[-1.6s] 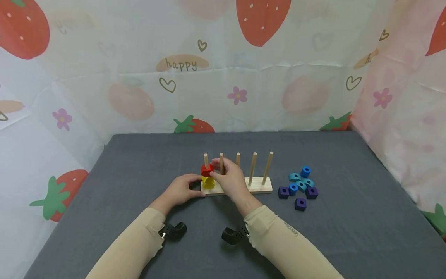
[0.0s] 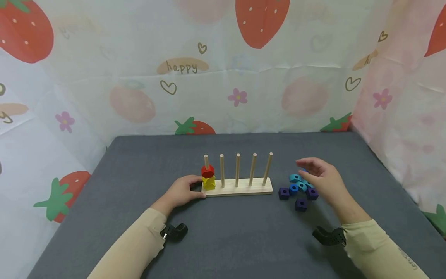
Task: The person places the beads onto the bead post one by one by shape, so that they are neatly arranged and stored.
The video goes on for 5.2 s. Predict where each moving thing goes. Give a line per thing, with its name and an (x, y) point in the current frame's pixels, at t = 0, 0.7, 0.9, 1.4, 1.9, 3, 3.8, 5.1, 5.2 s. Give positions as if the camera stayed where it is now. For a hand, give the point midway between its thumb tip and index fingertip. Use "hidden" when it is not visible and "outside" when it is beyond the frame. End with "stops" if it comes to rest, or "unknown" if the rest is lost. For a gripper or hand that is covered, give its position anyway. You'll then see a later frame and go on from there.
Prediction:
purple cube bead: (312, 194) (312, 194) (311, 192) (312, 191) (311, 175) (252, 142) (223, 148) (222, 157) (222, 158)
right hand: (288, 165) (303, 183) (302, 186) (302, 187) (300, 172) (247, 142) (220, 148) (219, 156) (219, 157)

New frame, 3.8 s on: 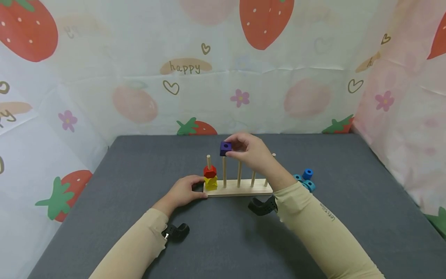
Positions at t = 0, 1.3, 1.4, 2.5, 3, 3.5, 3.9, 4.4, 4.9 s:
purple cube bead: (226, 149) (225, 157) (225, 158) (224, 164) (225, 175) (225, 184) stops
right hand: (223, 149) (221, 156) (221, 157) (224, 163) (224, 172) (225, 178) (226, 177) (234, 172) (263, 173)

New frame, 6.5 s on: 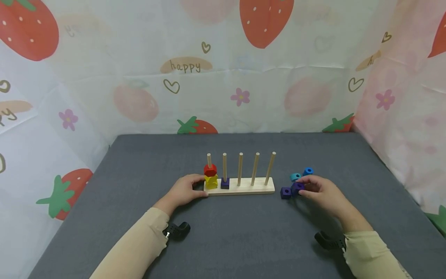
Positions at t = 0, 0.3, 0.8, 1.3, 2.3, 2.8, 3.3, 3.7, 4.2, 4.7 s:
purple cube bead: (298, 188) (286, 168) (249, 152) (233, 148) (226, 150) (225, 154) (225, 155) (225, 157) (225, 164) (225, 174)
right hand: (289, 183) (278, 165) (245, 150) (229, 148) (223, 149) (223, 152) (223, 153) (224, 155) (223, 161) (224, 170)

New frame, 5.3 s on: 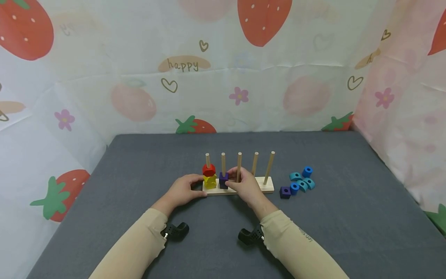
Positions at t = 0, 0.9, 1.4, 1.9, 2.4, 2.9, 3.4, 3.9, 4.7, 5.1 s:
purple cube bead: (285, 192) (285, 192) (285, 192) (285, 192) (285, 192) (286, 194) (288, 189) (288, 180) (288, 150) (273, 145)
right hand: (224, 175) (236, 174) (265, 180) (278, 181) (280, 184) (278, 188) (279, 185) (280, 177) (280, 149) (267, 144)

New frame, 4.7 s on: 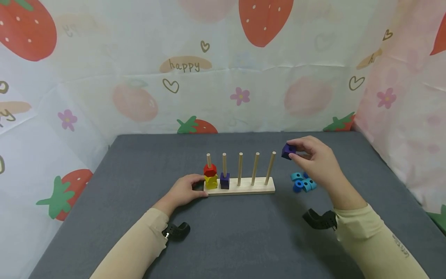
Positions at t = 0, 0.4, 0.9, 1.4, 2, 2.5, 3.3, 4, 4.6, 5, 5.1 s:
purple cube bead: (289, 151) (273, 147) (246, 147) (229, 149) (225, 150) (224, 155) (224, 160) (224, 165) (225, 173) stops
right hand: (281, 149) (267, 145) (242, 146) (226, 148) (222, 149) (222, 152) (223, 158) (224, 162) (224, 170) (227, 167) (229, 166)

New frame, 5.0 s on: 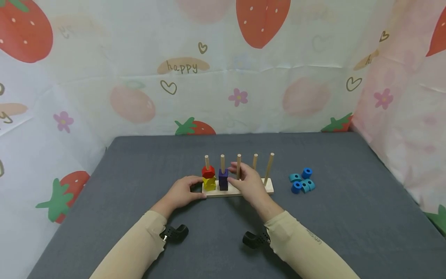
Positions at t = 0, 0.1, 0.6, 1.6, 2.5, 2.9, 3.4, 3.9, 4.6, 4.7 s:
blue cylinder bead: (296, 188) (296, 188) (296, 188) (296, 188) (295, 189) (296, 188) (297, 175) (293, 153) (251, 147) (246, 148)
right hand: (226, 168) (227, 167) (241, 168) (291, 172) (286, 184) (287, 182) (288, 169) (283, 150) (245, 145) (242, 145)

